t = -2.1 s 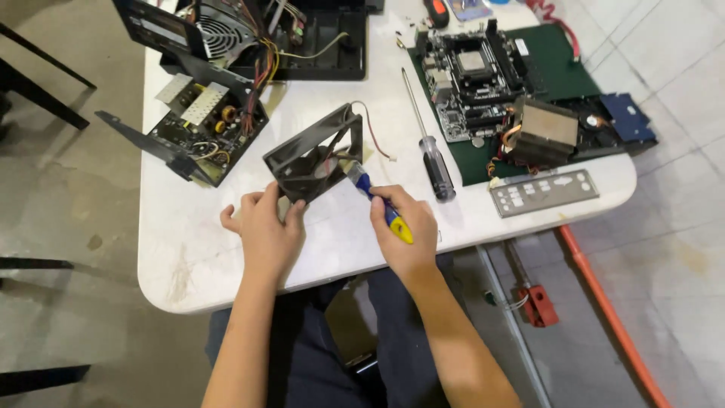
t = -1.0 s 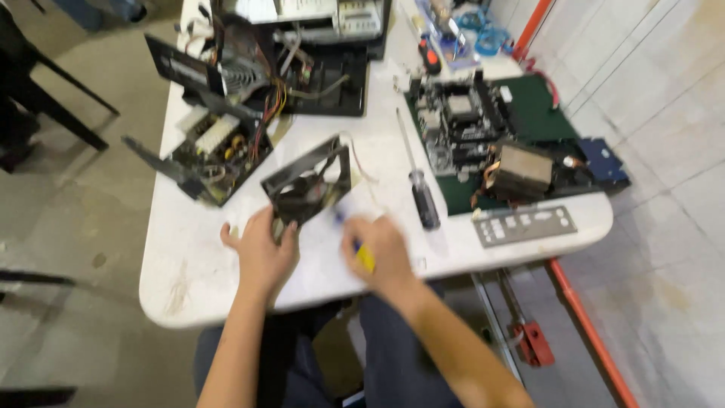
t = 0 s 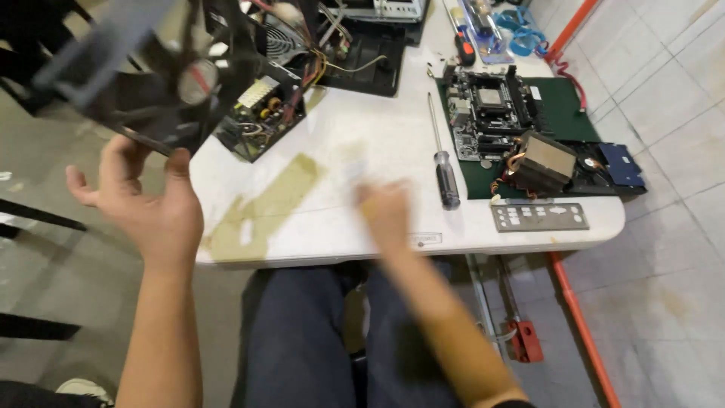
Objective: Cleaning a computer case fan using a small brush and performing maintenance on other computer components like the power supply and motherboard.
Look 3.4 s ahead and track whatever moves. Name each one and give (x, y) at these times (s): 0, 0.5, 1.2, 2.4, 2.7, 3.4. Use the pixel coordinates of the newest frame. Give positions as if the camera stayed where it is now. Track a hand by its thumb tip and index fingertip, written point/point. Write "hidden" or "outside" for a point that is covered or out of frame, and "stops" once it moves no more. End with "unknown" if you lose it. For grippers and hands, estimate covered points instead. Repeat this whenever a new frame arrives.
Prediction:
black computer case fan: (159, 68) (178, 177) (198, 149) (349, 185) (353, 177) (376, 132)
blue and yellow paintbrush: (362, 190) (361, 250) (355, 259) (414, 154) (464, 192) (439, 173)
left hand: (183, 151)/(154, 141) (189, 242)/(182, 220) (216, 230)/(218, 203) (321, 198)/(335, 164) (342, 182)/(338, 156) (365, 127)/(375, 105)
right hand: (357, 206)/(357, 213) (365, 246)/(358, 246) (359, 256)/(347, 261) (388, 166)/(406, 169) (462, 210)/(459, 199) (434, 179)/(434, 175)

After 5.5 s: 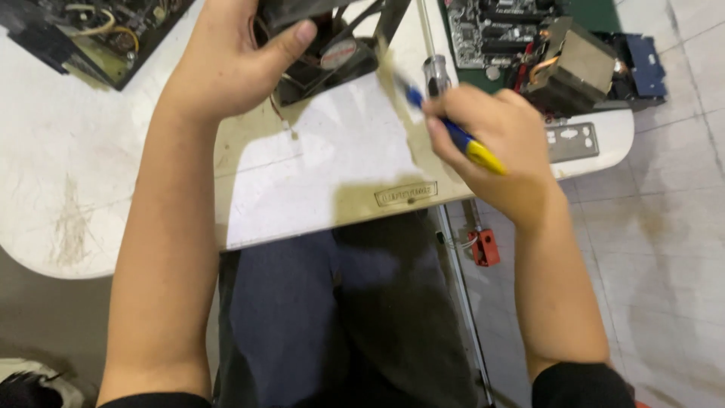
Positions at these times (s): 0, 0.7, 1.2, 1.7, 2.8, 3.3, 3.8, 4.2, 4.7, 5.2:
black computer case fan: (331, 43) outside hidden hidden outside outside outside outside hidden (281, 1)
blue and yellow paintbrush: (436, 113) (369, 171) (380, 131) (359, 245) (458, 190) (344, 165) (166, 231) (71, 350) (114, 148) (448, 137)
left hand: (313, 20)/outside outside unknown
right hand: (429, 119)/(428, 128) (390, 162)/(396, 154) (332, 170)/(332, 171) (340, 258)/(335, 249) (433, 211)/(430, 199) (342, 164)/(342, 180) (187, 221)/(197, 236) (74, 319)/(49, 310) (138, 184)/(114, 182) (458, 130)/(434, 132)

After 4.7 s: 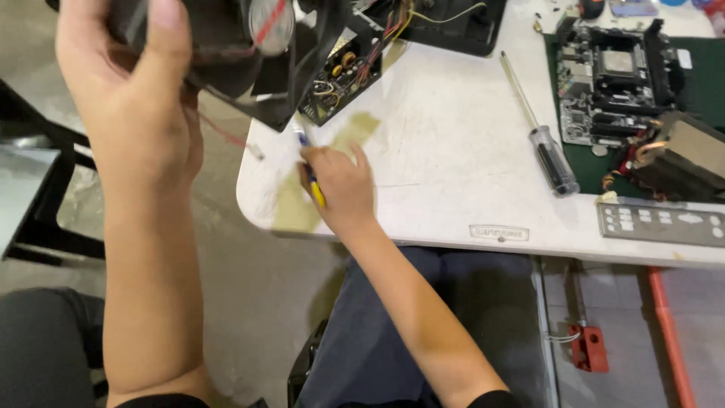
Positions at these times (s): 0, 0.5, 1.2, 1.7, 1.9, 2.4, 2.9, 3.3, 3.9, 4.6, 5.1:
black computer case fan: (249, 40) (437, 88) (456, 90) (461, 94) (462, 95) (458, 100) (461, 98) (461, 98) (460, 95) (464, 94) (454, 90)
blue and yellow paintbrush: (308, 164) (541, 184) (508, 155) (493, 164) (475, 180) (451, 185) (440, 184) (456, 171) (469, 156) (457, 147) (509, 151)
left hand: (176, 1)/outside (411, 85)/(423, 52) (441, 82)/(449, 76) (444, 84)/(450, 76) (439, 85)/(447, 73) (439, 88)/(445, 82) (438, 88)/(444, 83) (437, 86)/(440, 86) (438, 84)/(439, 85) (438, 81)/(439, 83) (420, 71)/(423, 67)
right hand: (312, 189)/(301, 184) (549, 178)/(530, 180) (510, 155)/(498, 163) (487, 166)/(480, 176) (472, 181)/(464, 178) (442, 194)/(439, 183) (438, 193)/(435, 180) (448, 179)/(443, 164) (456, 158)/(449, 151) (449, 147)/(437, 141) (513, 152)/(498, 146)

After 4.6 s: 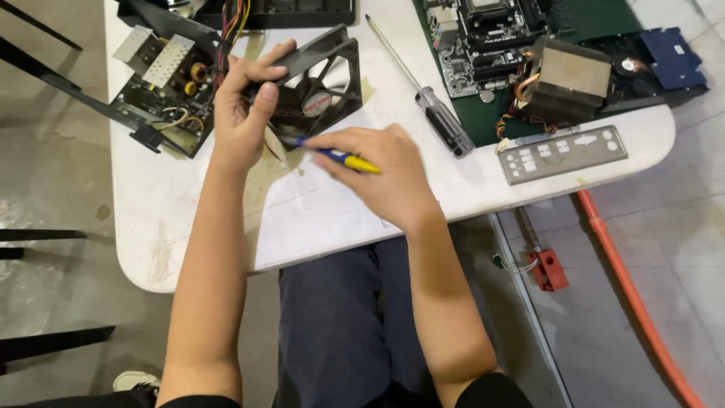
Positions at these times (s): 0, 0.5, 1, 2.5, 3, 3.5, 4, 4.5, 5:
black computer case fan: (312, 88) (302, 85) (288, 87) hidden (210, 25) (312, 96) (311, 104) (297, 105) (298, 111)
blue and yellow paintbrush: (323, 151) (374, 142) (326, 173) (291, 197) (306, 276) (491, 131) (365, 122) (362, 102) (341, 89)
left hand: (272, 85)/(281, 83) (249, 78)/(258, 69) (222, 79)/(229, 73) unknown
right hand: (310, 157)/(303, 149) (377, 144)/(364, 139) (320, 177)/(312, 177) (280, 195)/(296, 203) (311, 289)/(296, 282) (516, 122)/(499, 121) (350, 112)/(343, 114) (331, 102)/(330, 103) (323, 99)/(313, 97)

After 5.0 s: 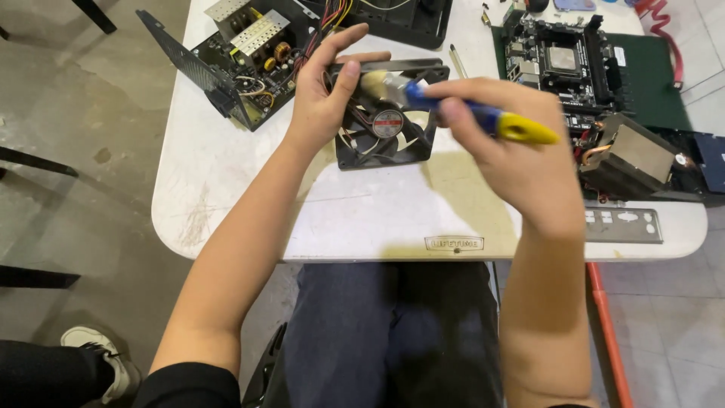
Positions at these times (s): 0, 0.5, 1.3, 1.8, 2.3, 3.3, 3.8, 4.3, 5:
black computer case fan: (386, 116) (384, 111) (383, 110) (343, 65) (331, 42) (362, 111) (367, 112) (360, 112) (388, 115)
blue and yellow paintbrush: (457, 109) (441, 119) (393, 200) (498, 168) (408, 204) (442, 149) (442, 150) (475, 163) (598, 54)
left hand: (355, 60)/(364, 29) (355, 63)/(364, 27) (352, 60)/(355, 26) (272, 21)/(275, 9) (271, 14)/outside (326, 68)/(327, 29) (333, 75)/(331, 37) (327, 73)/(325, 39) (380, 128)/(372, 90)
right hand: (438, 113)/(422, 109) (435, 119)/(418, 112) (399, 203)/(387, 195) (484, 166)/(476, 161) (393, 218)/(390, 212) (455, 163)/(446, 145) (437, 147)/(422, 132) (485, 157)/(464, 145) (564, 19)/(575, 41)

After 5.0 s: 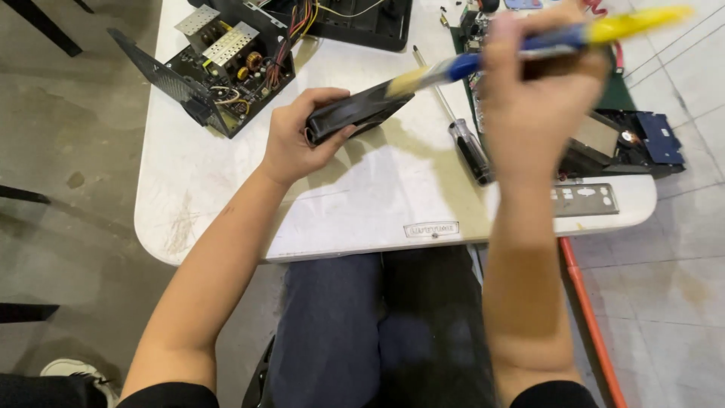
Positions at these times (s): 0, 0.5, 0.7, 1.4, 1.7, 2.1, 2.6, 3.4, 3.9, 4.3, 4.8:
black computer case fan: (358, 116) (330, 124) (350, 109) (336, 116) (333, 115) (339, 121) (335, 122) (338, 119) (329, 128) (334, 119) (342, 118)
blue and yellow paintbrush: (527, 48) (359, 75) (415, 54) (362, 38) (336, 23) (296, 40) (309, 34) (302, 41) (294, 35) (282, 48) (259, 67)
left hand: (351, 129)/(341, 94) (348, 129)/(336, 105) (346, 114)/(336, 92) (338, 103)/(328, 83) (337, 102)/(326, 84) (335, 101)/(330, 79) (332, 95)/(323, 85) (327, 99)/(317, 80) (318, 107)/(304, 62) (312, 103)/(297, 64) (314, 102)/(305, 61)
right hand: (495, 20)/(507, 37) (334, 44)/(357, 78) (382, 28)/(396, 65) (331, 5)/(356, 48) outside/(320, 2) outside/(308, 6) (290, 31)/(306, 30) (289, 54)/(293, 35) (299, 75)/(304, 81) (277, 80)/(288, 81) (273, 90)/(289, 85)

